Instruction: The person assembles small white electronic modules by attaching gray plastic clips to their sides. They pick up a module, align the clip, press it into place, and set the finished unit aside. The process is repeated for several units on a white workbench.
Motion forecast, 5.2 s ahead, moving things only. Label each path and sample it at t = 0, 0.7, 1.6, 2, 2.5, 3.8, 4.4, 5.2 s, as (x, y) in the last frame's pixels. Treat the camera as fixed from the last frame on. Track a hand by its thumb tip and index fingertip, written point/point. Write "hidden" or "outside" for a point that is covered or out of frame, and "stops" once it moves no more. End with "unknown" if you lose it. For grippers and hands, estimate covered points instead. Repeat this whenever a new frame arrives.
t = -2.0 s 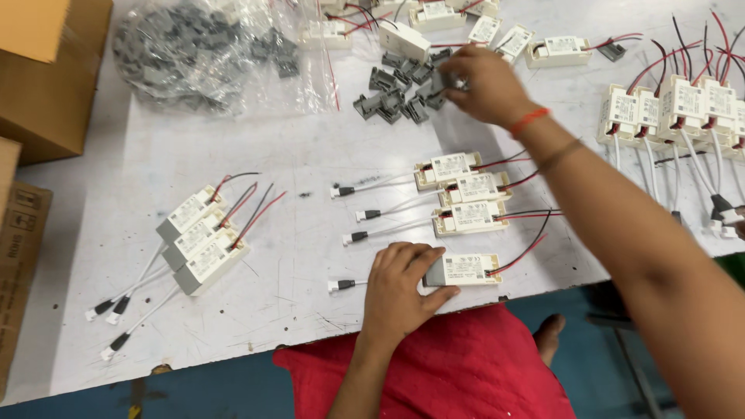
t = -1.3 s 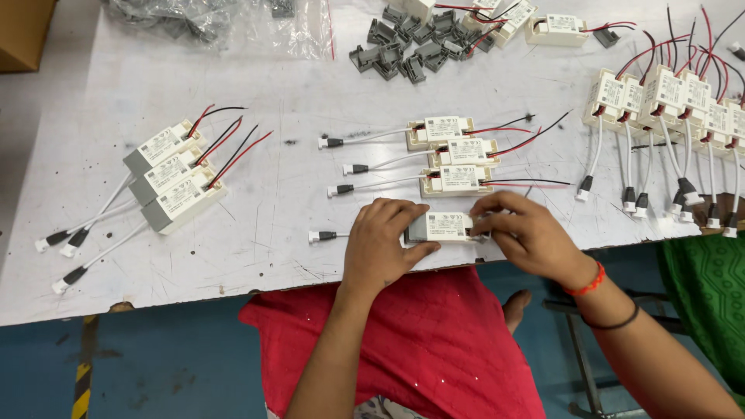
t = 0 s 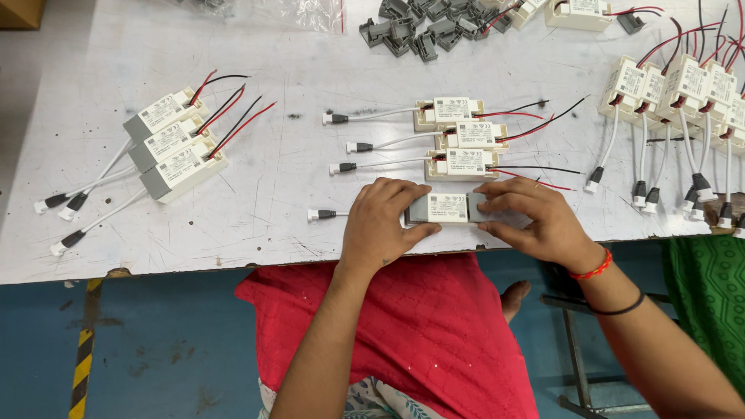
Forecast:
white electronic module with wires: (447, 208) (450, 226) (449, 213) (448, 216) (432, 200) (456, 227) (361, 190) (133, 105)
gray plastic clip: (478, 207) (479, 227) (490, 212) (485, 216) (460, 201) (476, 227) (330, 162) (152, 82)
left hand: (438, 231)/(425, 191) (438, 245)/(428, 207) (435, 233)/(430, 202) (436, 233)/(436, 207) (416, 172)/(410, 188) (459, 238)/(452, 212) (370, 201)/(389, 179) (197, 149)/(160, 112)
right hand: (487, 231)/(485, 210) (512, 178)/(476, 171) (469, 232)/(470, 196) (475, 232)/(468, 206) (454, 227)/(453, 184) (455, 241)/(464, 214) (453, 222)/(470, 196) (460, 227)/(468, 215)

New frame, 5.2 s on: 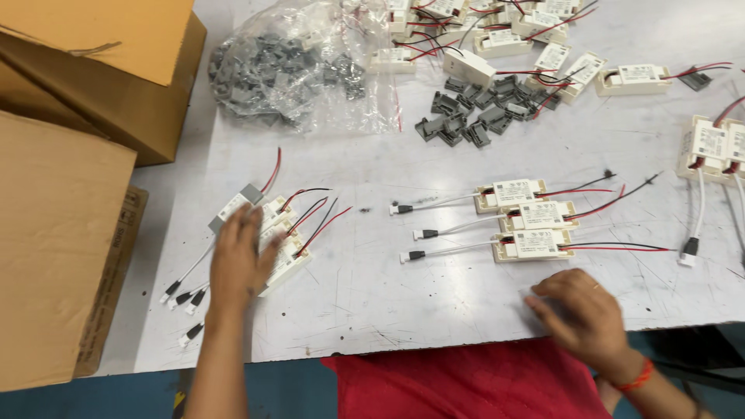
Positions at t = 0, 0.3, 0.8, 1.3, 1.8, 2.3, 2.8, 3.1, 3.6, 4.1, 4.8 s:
white electronic module with wires: (283, 263) (286, 257) (408, 285) (459, 303) (464, 307) (465, 308) (466, 307) (467, 308) (477, 305) (483, 311) (488, 310)
white electronic module with wires: (277, 236) (281, 231) (398, 259) stops
white electronic module with wires: (272, 213) (269, 215) (396, 225) stops
gray plastic clip: hidden hidden (528, 149) (557, 306) (492, 299) (493, 299) (495, 297) (495, 299) (498, 290) (499, 294) (503, 316)
left hand: (280, 236)/(252, 208) (320, 272)/(270, 223) (431, 298)/(396, 244) (473, 315)/(464, 286) (483, 317)/(470, 278) (486, 319)/(474, 277) (488, 320)/(477, 278) (489, 320)/(477, 279) (499, 307)/(489, 274) (499, 317)/(487, 289) (497, 327)/(482, 289)
right hand: (532, 298)/(540, 287) (497, 151)/(503, 138) (531, 169)/(536, 142) (557, 328)/(569, 298) (501, 319)/(496, 299) (508, 319)/(496, 302) (508, 316)/(500, 302) (510, 316)/(501, 304) (511, 309)/(506, 279) (508, 313)/(500, 288) (513, 318)/(502, 286)

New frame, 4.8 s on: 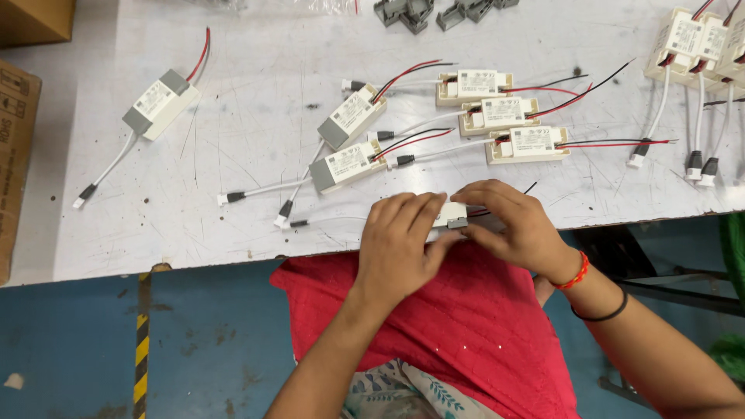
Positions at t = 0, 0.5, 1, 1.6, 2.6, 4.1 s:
white electronic module with wires: (442, 214) (447, 208) (321, 178) (137, 114) stops
white electronic module with wires: (347, 165) (347, 165) (347, 165) (347, 165) (426, 201) (440, 200)
gray plastic clip: (458, 222) (462, 221) (339, 170) (155, 95) stops
gray plastic clip: hidden hidden hidden (451, 21) (455, 194) (458, 186)
left hand: (451, 234)/(439, 197) (453, 233)/(443, 208) (336, 189)/(309, 164) (328, 162)/(315, 135) (449, 219)/(439, 175) (461, 211)/(450, 182)
right hand: (468, 227)/(460, 195) (472, 231)/(463, 204) (505, 194)/(518, 164) (436, 30)/(444, 18) (472, 220)/(470, 197) (466, 210)/(462, 180)

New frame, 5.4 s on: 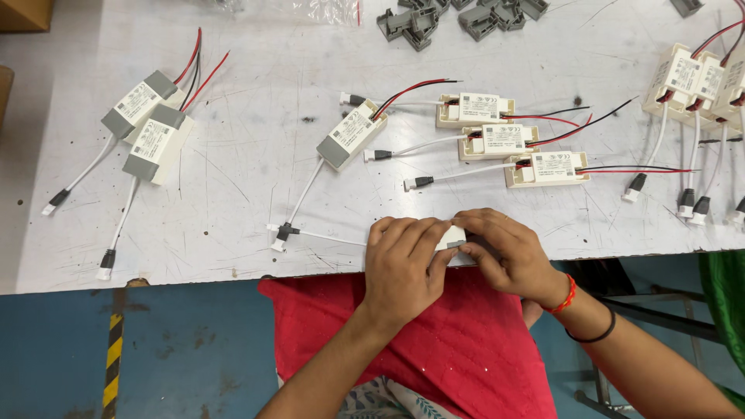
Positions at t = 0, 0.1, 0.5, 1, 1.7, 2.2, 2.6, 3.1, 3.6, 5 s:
white electronic module with wires: (445, 239) (443, 236) (202, 152) (155, 136) stops
white electronic module with wires: (352, 133) (352, 133) (352, 133) (356, 130) (429, 219) (433, 217) (433, 214) (431, 212) (447, 222) (460, 236)
gray plastic clip: (456, 244) (454, 244) (216, 135) (175, 115) stops
gray plastic clip: hidden hidden hidden (422, 47) (597, 97) (460, 209) (466, 202) (464, 202) (465, 210) (469, 244)
left hand: (450, 245)/(443, 221) (448, 248)/(440, 222) (209, 130)/(192, 122) (367, 154)/(340, 121) (428, 239)/(428, 210) (434, 236)/(433, 206) (434, 233)/(432, 201) (434, 232)/(434, 197) (465, 238)/(462, 195) (462, 251)/(453, 220)
right hand: (467, 245)/(457, 220) (465, 249)/(454, 218) (496, 69)/(493, 60) (414, 61)/(423, 45) (620, 125)/(615, 110) (480, 213)/(476, 192) (485, 220)/(472, 185) (483, 222)/(471, 194) (475, 226)/(471, 192) (480, 249)/(467, 221)

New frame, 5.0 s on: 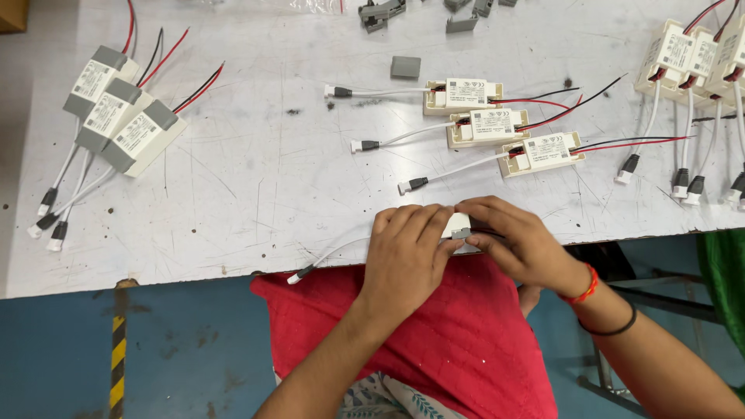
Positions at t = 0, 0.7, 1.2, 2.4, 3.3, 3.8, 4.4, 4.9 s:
white electronic module with wires: (451, 226) (253, 184) (172, 146) stops
white electronic module with wires: (542, 152) (542, 152) (542, 152) (487, 194) (474, 186) stops
gray plastic clip: (461, 234) (266, 166) (187, 120) stops
gray plastic clip: (461, 24) (461, 24) (461, 24) (459, 199) (412, 191) (412, 185) (453, 188) (453, 193)
left hand: (456, 241)/(446, 210) (248, 162)/(251, 160) (387, 142)/(386, 125) (460, 209)/(451, 153) (411, 152)/(414, 135) (425, 189)/(411, 178) (446, 195)/(442, 179) (464, 207)/(459, 158)
right hand: (475, 239)/(461, 211) (542, 147)/(536, 134) (482, 33)/(473, 14) (480, 211)/(459, 191) (492, 174)/(486, 163) (460, 204)/(462, 185) (471, 205)/(459, 179) (475, 207)/(460, 184)

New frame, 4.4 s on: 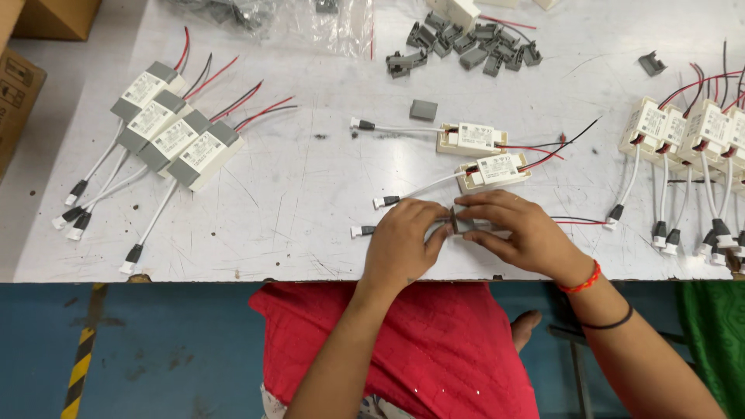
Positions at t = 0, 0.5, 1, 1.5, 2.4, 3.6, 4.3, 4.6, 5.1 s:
white electronic module with wires: (480, 220) (477, 224) (475, 232) (474, 236) (451, 249) (430, 230) (425, 220) stops
gray plastic clip: (459, 220) (458, 224) (460, 222) (450, 231) (433, 251) hidden hidden hidden hidden
gray plastic clip: hidden hidden hidden hidden hidden (508, 166) (500, 247) (479, 245) (453, 219)
left hand: (448, 228)/(445, 213) (464, 241)/(463, 195) (451, 244)/(450, 214) (451, 245)/(449, 214) (441, 262)/(438, 238) (446, 247)/(437, 213) (446, 237)/(432, 200) (446, 237)/(434, 201) (446, 244)/(437, 205)
right hand: (471, 239)/(462, 214) (474, 242)/(462, 219) (468, 252)/(460, 215) (472, 251)/(467, 222) (458, 263)/(452, 234) (528, 169)/(511, 158) (504, 260)/(506, 232) (489, 260)/(488, 245) (463, 244)/(463, 223)

